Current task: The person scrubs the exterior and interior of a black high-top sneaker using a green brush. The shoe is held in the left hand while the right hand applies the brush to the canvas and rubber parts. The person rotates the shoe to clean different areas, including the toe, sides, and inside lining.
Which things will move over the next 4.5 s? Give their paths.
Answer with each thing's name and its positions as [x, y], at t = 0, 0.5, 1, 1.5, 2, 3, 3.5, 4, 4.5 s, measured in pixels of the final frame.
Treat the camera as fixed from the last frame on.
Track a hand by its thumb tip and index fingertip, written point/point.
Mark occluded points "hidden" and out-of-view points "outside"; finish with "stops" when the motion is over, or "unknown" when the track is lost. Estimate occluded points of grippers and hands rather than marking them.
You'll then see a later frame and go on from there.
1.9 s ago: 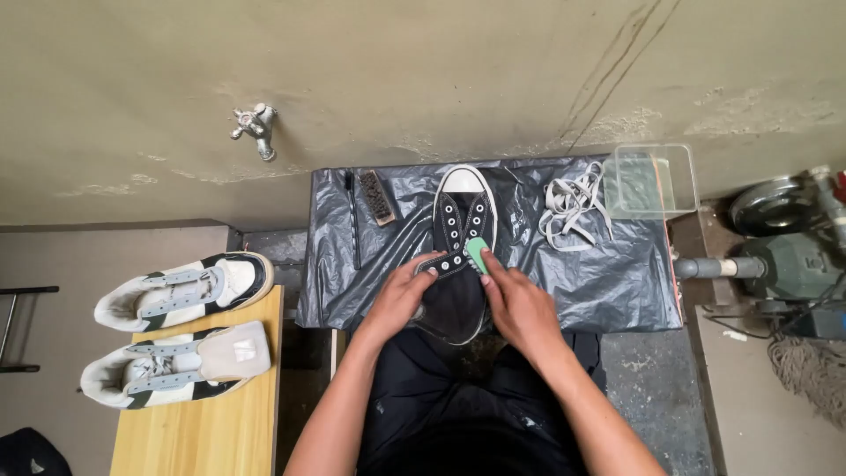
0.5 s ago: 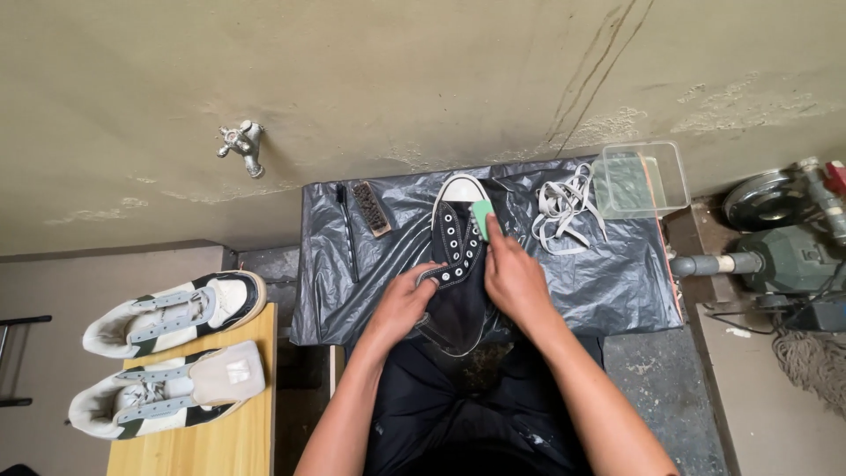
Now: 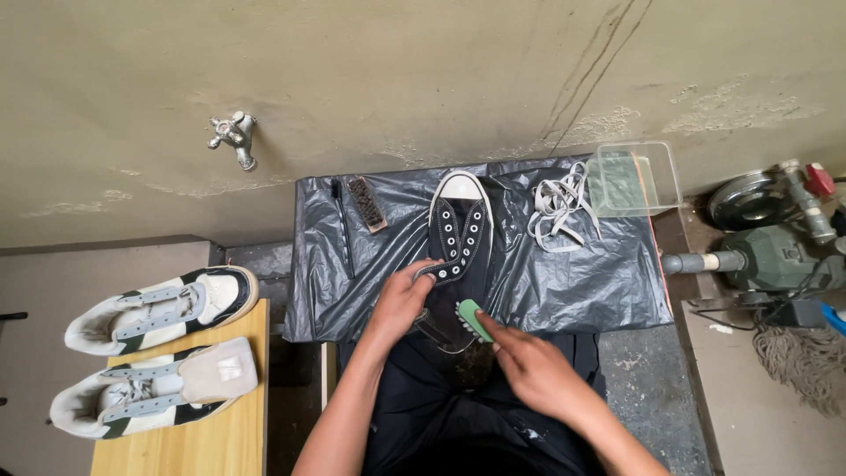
green scrub brush: [475, 321] [474, 259] [482, 332] [476, 263] [482, 315] [484, 332] [481, 220] [479, 329] [478, 268]
left hand: [431, 276]/[442, 262] [434, 276]/[446, 261] [430, 275]/[447, 263] [427, 274]/[444, 264] [447, 270]/[447, 253] [458, 253]/[446, 272] stops
right hand: [496, 349]/[472, 318] [485, 294]/[477, 257] [499, 361]/[489, 321] [481, 295]/[478, 257] [507, 344]/[487, 303] [511, 363]/[479, 327] [482, 258]/[478, 218] [506, 362]/[480, 320] [492, 304]/[478, 265]

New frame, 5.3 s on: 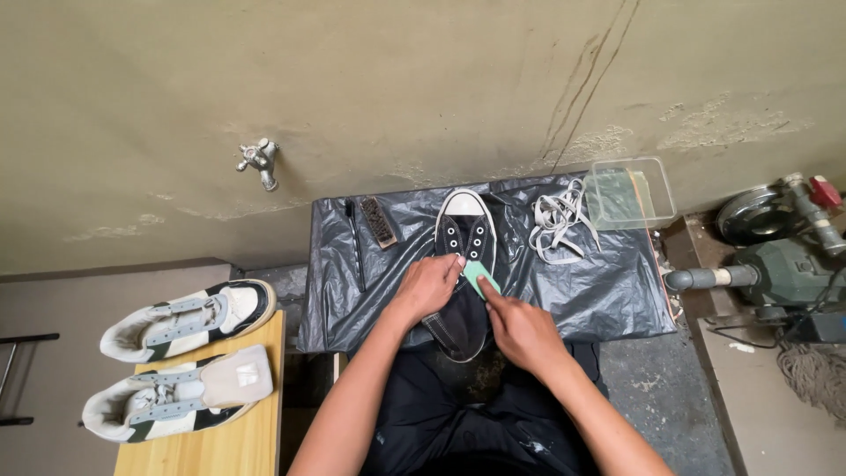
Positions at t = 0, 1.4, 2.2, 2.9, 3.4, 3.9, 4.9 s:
green scrub brush: [480, 279] [506, 312] [494, 327] [496, 323] [498, 232] [487, 322] [493, 237]
right hand: [491, 312]/[479, 284] [514, 331]/[502, 298] [518, 341]/[493, 317] [521, 339]/[495, 323] [539, 252]/[498, 225] [529, 336]/[490, 319] [526, 266]/[497, 242]

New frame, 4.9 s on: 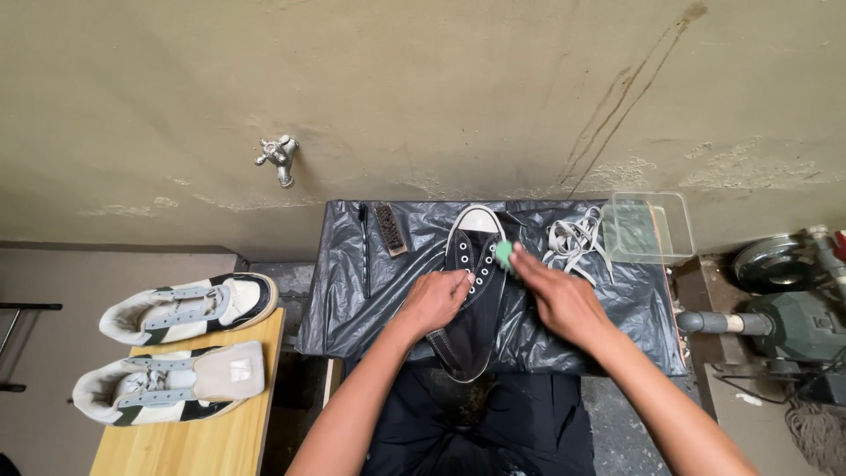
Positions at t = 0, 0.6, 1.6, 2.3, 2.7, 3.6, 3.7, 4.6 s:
green scrub brush: [505, 255] [485, 356] [494, 345] [520, 344] [574, 315] [668, 217] [673, 208] [611, 278]
left hand: [468, 279]/[456, 298] [470, 274]/[453, 295] [471, 269]/[445, 288] [462, 347]/[438, 335] [496, 363]/[461, 343] [476, 332]/[453, 292] [480, 352]/[455, 299] [480, 318]/[466, 332]
right hand: [536, 288]/[508, 260] [513, 381]/[484, 354] [512, 373]/[497, 339] [516, 370]/[528, 331] [573, 341]/[589, 300] [685, 246]/[667, 238] [686, 239]/[671, 228] [614, 307]/[624, 269]

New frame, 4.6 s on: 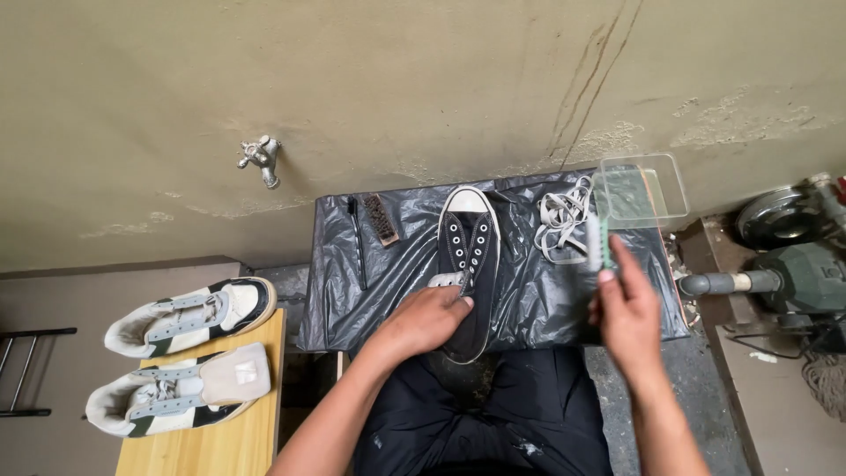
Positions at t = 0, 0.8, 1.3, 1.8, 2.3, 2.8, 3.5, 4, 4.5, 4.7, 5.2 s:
green scrub brush: [600, 246] [465, 346] [453, 317] [480, 338] [469, 325] [504, 314] [485, 320] [492, 310] [530, 338] [512, 372] [492, 357]
left hand: [472, 301]/[461, 317] [441, 293]/[459, 276] [439, 292]/[460, 278] [458, 293]/[465, 279] [440, 284]/[444, 281] [436, 285]/[438, 282] [442, 283]/[453, 279] [473, 332]/[466, 317] [488, 324]/[457, 339] [486, 309]/[452, 322] [478, 275]/[494, 298]
right hand: [606, 276]/[612, 235] [484, 397]/[468, 349] [476, 355]/[458, 324] [511, 369]/[487, 344] [501, 359]/[473, 333] [523, 353]/[511, 316] [510, 355]/[489, 320] [500, 348]/[500, 313] [535, 357]/[538, 328] [521, 381]/[516, 363] [505, 373]/[510, 363]

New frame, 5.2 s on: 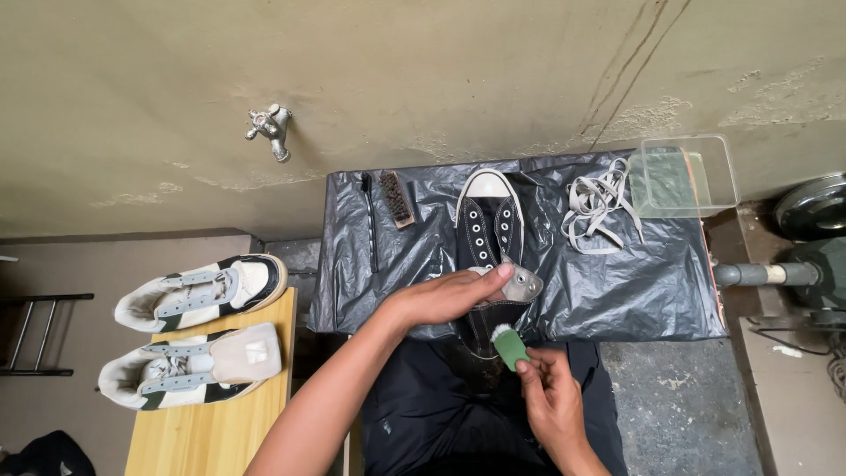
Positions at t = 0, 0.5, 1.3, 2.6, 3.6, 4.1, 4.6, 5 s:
green scrub brush: [510, 348] [508, 324] [511, 325] [517, 295] [492, 342] [492, 311] [510, 297] [501, 323]
left hand: [509, 268]/[520, 289] [508, 285]/[525, 295] [497, 307]/[513, 316] [484, 292]/[482, 297] [475, 279]/[489, 276] [474, 280]/[486, 291] [468, 280]/[463, 273] [467, 280]/[463, 271]
right hand: [523, 366]/[528, 355] [520, 338]/[529, 327] [523, 344]/[531, 335] [530, 313]/[526, 289] [516, 360]/[495, 332] [508, 330]/[502, 299] [524, 318]/[522, 286] [520, 348]/[515, 312]

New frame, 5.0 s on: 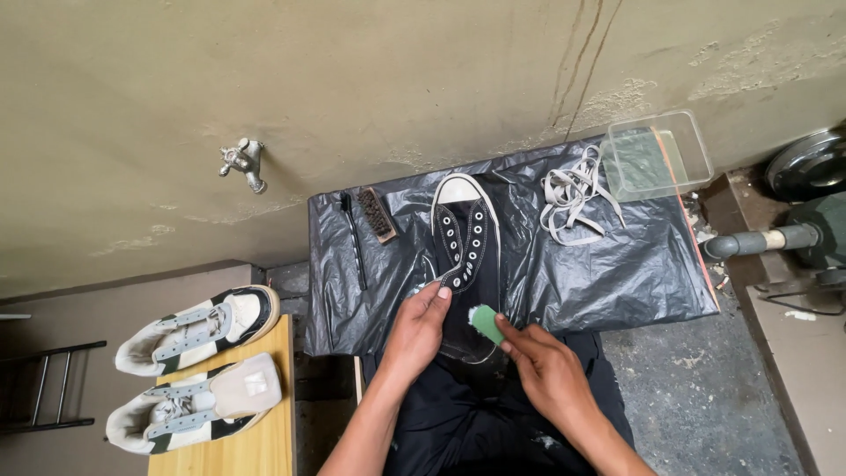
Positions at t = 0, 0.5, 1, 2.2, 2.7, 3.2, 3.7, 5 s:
green scrub brush: [488, 325] [467, 301] [495, 293] [494, 229] [515, 339] [491, 275] [505, 284] [479, 321]
left hand: [445, 287]/[444, 278] [444, 287]/[463, 294] [447, 289]/[460, 305] [443, 289]/[445, 281] [440, 285]/[457, 285] [441, 287]/[457, 289] [440, 286]/[456, 301] [443, 282]/[442, 277]
right hand: [509, 348]/[501, 313] [486, 326]/[480, 293] [514, 319]/[507, 282] [508, 247]/[505, 218] [540, 356]/[518, 328] [508, 298]/[491, 276] [520, 306]/[509, 272] [506, 341]/[484, 310]

